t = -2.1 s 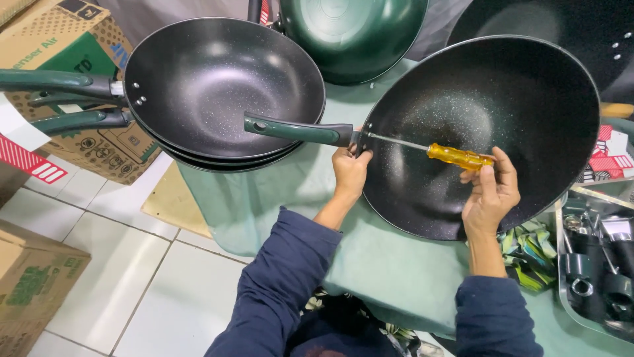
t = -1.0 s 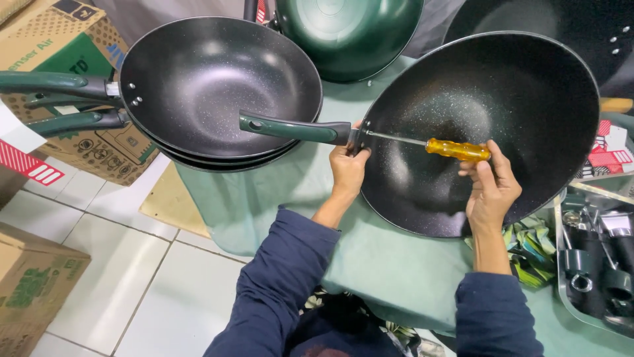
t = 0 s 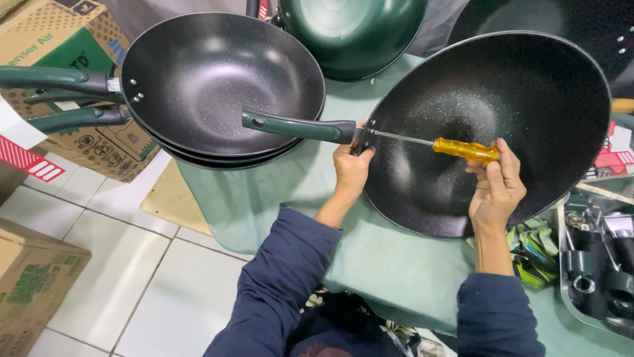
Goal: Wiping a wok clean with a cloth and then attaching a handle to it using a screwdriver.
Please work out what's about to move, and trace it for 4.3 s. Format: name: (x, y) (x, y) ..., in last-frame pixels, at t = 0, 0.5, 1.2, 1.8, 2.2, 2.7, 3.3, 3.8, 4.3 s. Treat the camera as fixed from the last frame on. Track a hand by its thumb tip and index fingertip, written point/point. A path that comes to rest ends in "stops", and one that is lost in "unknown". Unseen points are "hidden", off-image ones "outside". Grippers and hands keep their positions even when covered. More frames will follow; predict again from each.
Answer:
black speckled wok with green handle: (486, 134) (485, 133) (486, 134) (485, 133) (484, 133) (482, 132) (487, 133) (499, 139) (497, 139)
left hand: (372, 152)/(368, 125) (370, 151)/(369, 130) (371, 152)/(367, 123) (370, 151)/(365, 121) (376, 140)/(367, 121) (370, 136)/(366, 122) (374, 138)/(368, 122) (372, 158)/(373, 126) (372, 158)/(372, 141)

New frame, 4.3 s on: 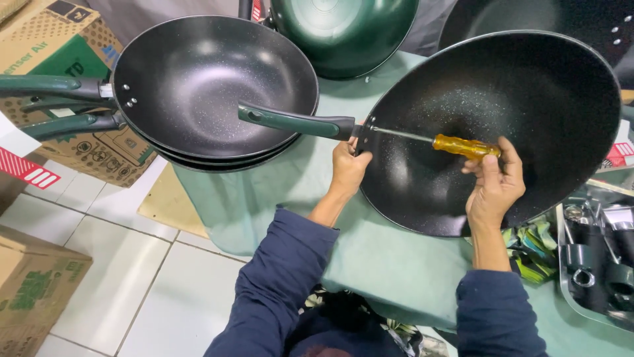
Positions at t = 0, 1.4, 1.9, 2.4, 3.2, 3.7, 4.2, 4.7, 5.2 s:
black speckled wok with green handle: (490, 133) (480, 124) (480, 125) (480, 126) (476, 125) stops
left hand: (367, 156)/(367, 139) (359, 150)/(357, 140) (361, 152)/(359, 136) (366, 152)/(359, 123) (362, 153)/(358, 128) (363, 153)/(351, 121) (362, 152)/(350, 119) (361, 153)/(347, 117) (361, 155)/(347, 115)
right hand: (488, 157)/(502, 138) (485, 153)/(487, 142) (483, 155)/(488, 139) (480, 156)/(491, 135) (486, 153)/(483, 141) (483, 155)/(494, 134) (480, 155)/(497, 132) (483, 158)/(497, 134) (485, 152)/(490, 139)

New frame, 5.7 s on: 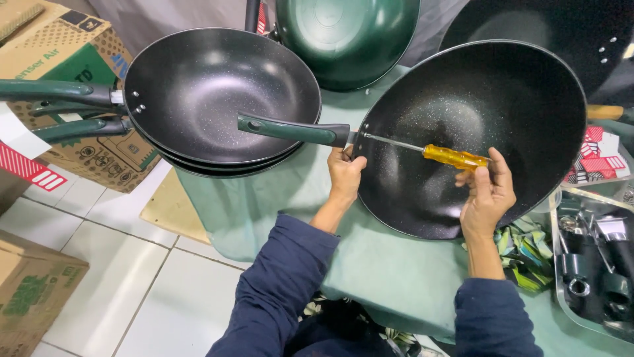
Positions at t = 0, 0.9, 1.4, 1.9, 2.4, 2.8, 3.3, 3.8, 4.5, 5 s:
right hand: (483, 167)/(495, 148) (480, 164)/(483, 152) (481, 166)/(483, 153) (482, 166)/(491, 150) (478, 166)/(492, 147) (476, 167)/(486, 147) stops

